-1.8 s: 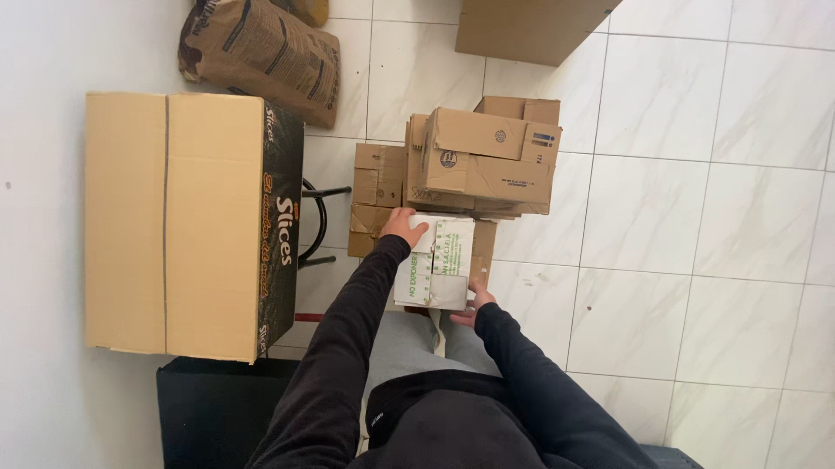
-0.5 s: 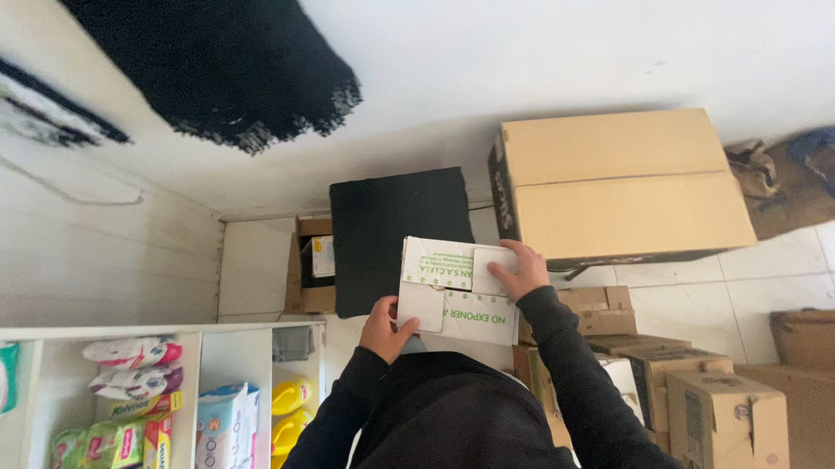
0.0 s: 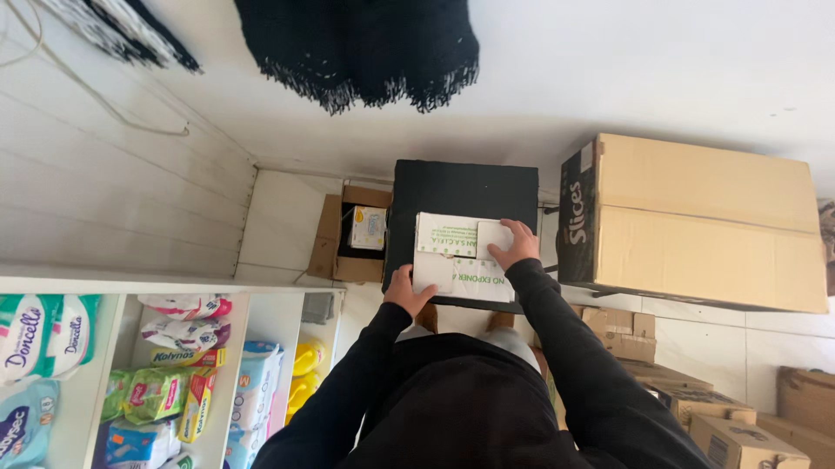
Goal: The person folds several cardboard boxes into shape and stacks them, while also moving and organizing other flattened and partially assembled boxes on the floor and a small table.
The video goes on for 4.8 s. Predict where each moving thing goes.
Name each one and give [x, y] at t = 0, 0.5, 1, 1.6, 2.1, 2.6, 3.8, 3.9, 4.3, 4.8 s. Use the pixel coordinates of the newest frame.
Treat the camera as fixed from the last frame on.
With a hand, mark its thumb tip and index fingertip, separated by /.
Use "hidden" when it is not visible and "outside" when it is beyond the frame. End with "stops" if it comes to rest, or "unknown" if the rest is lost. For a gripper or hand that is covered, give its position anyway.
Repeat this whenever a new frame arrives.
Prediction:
white cardboard box with green print: [465, 258] [457, 244] [457, 243] [457, 245] [456, 253] [463, 235] stops
left hand: [436, 286]/[411, 268] [442, 269]/[410, 241] [450, 264]/[421, 242] [425, 255]/[412, 240] [413, 238]/[402, 232] [380, 214]/[400, 214] [423, 249]/[413, 237] [454, 245]/[425, 233] [459, 252]/[427, 228] [442, 231]/[416, 225]
right hand: [488, 246]/[502, 219] [471, 251]/[491, 234] [456, 234]/[495, 227] [486, 236]/[500, 226] [517, 226]/[520, 231] [551, 218]/[523, 220] [498, 243]/[519, 220] [486, 228]/[515, 209] [462, 229]/[511, 207] [489, 227]/[511, 214]

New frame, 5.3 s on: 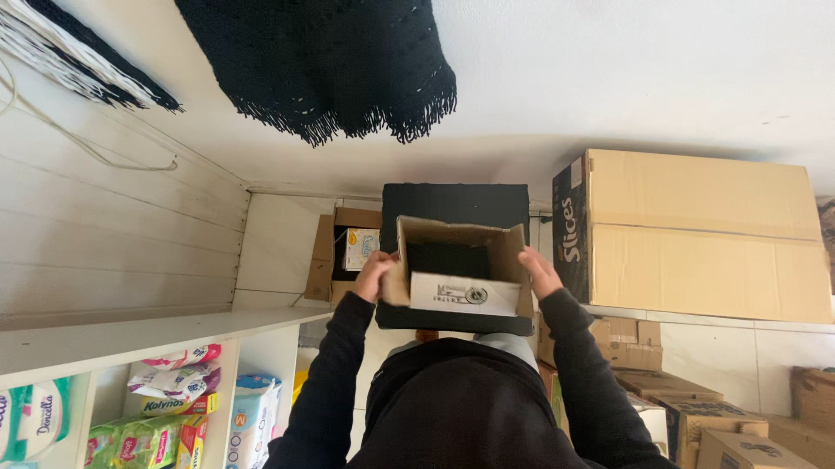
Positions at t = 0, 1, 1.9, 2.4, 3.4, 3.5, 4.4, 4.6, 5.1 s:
white cardboard box with green print: [459, 267] [432, 262] [490, 273] [610, 269] [714, 241] stops
left hand: [393, 261]/[394, 258] [377, 247]/[373, 244] [408, 257]/[398, 245] [517, 248]/[509, 233] [626, 242]/[604, 226] [620, 247]/[600, 224] [560, 370]/[567, 353] [568, 397]/[578, 384] [621, 433]/[625, 417]
right hand: [519, 248]/[525, 243] [493, 300]/[495, 291] [553, 308]/[561, 301] [665, 327]/[689, 330] [775, 296]/[793, 275] [752, 299]/[766, 279] [595, 431]/[601, 422] outside/[590, 465] outside

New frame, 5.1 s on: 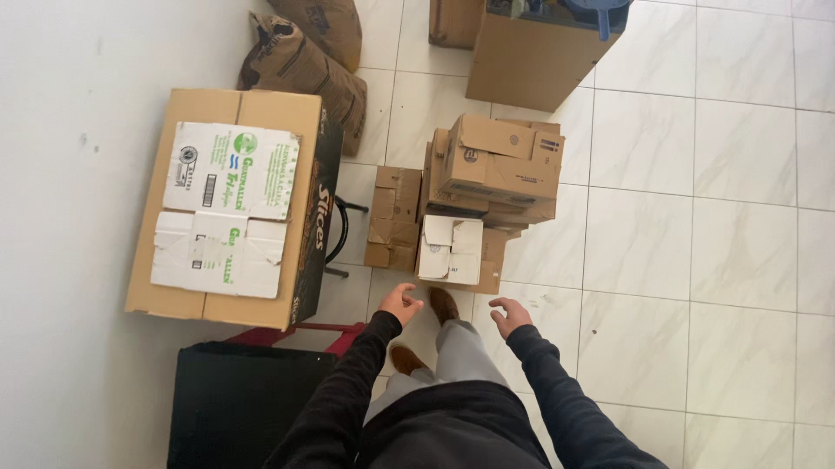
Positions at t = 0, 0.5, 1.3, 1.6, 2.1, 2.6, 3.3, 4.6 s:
white and red Vimar box: [450, 250] [457, 246] [453, 265] [424, 285] [319, 387] [241, 454] [236, 457] [232, 466]
left hand: [422, 302]/[414, 287] [441, 254]/[422, 242] [439, 274]/[416, 264] [410, 303]/[388, 289] [331, 416]/[299, 408] [285, 463]/outside [269, 461]/outside outside
right hand: [492, 311]/[489, 301] [483, 272]/[490, 258] [482, 274]/[486, 267] [462, 285]/[466, 277] [352, 362]/[354, 337] [272, 426]/[256, 389] [279, 397]/[227, 414] [238, 436]/[227, 400]

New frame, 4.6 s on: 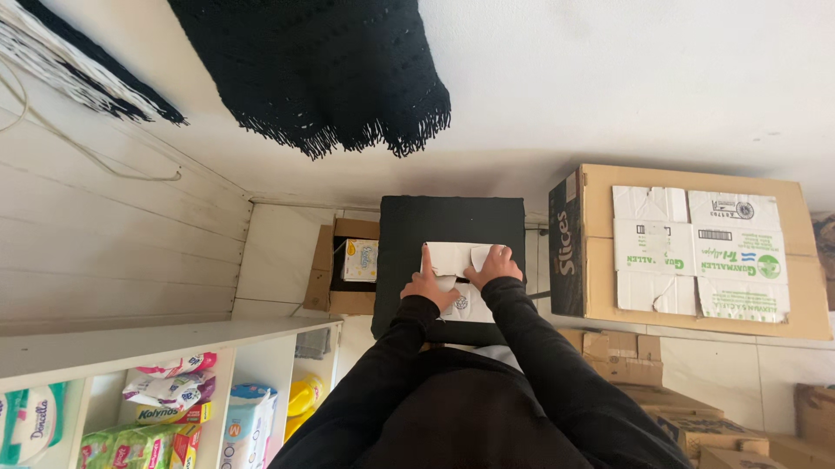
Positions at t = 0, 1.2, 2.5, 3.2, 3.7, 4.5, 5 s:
white and red Vimar box: [462, 280] [461, 270] [458, 273] [463, 271] [461, 272] [456, 263] [491, 282]
left hand: [456, 291]/[423, 246] [395, 250]/[401, 244] [459, 296]/[423, 241] [413, 285]/[399, 235] [414, 264]/[388, 240] [391, 255]/[349, 224] [419, 256]/[412, 245]
right hand: [464, 267]/[495, 254] [542, 249]/[518, 250] [452, 268]/[492, 254] [516, 253]/[515, 242] [554, 285]/[508, 266] [498, 299]/[504, 279] [562, 293]/[570, 280]

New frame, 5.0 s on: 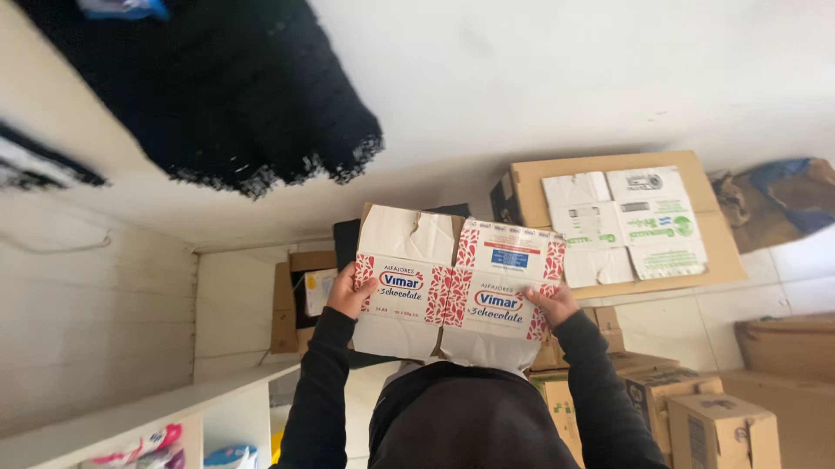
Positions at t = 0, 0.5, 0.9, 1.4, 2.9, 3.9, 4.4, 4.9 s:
white and red Vimar box: [454, 289] [540, 274] [616, 243] [613, 234] [634, 230] stops
brown cardboard box with dark logos: [722, 433] [722, 433] [722, 433] [722, 433] [722, 433] outside outside [698, 466]
left hand: [380, 278]/[372, 269] [473, 261]/[466, 255] [558, 251]/[542, 232] [563, 241]/[545, 238] [590, 444]/[580, 428] [749, 452]/[741, 425] [748, 466]/[728, 421] [705, 436]/[680, 410]
right hand: [519, 287]/[523, 274] [603, 300]/[621, 301] [688, 260]/[715, 256] [671, 250]/[692, 235] outside outside outside outside

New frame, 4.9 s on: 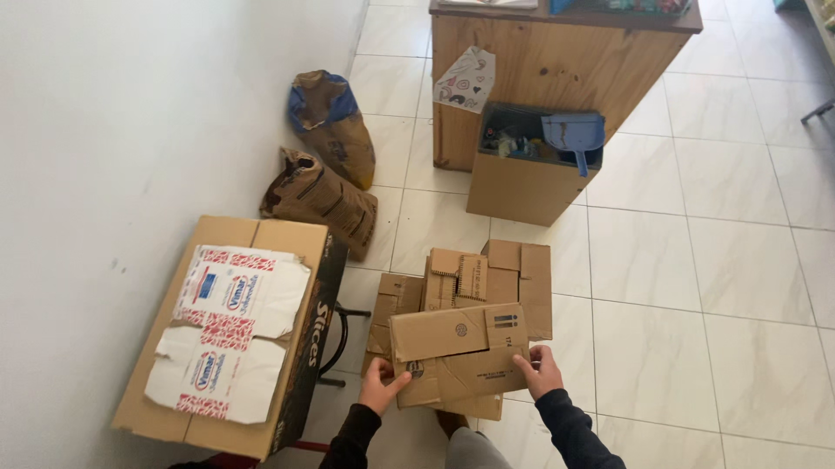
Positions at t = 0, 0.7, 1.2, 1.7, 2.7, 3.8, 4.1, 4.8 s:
brown cardboard box with dark logos: [459, 353] outside outside outside outside outside outside outside
left hand: [410, 371]/[392, 371] outside outside outside outside outside outside outside
right hand: [515, 354]/[527, 355] outside outside outside outside outside outside outside

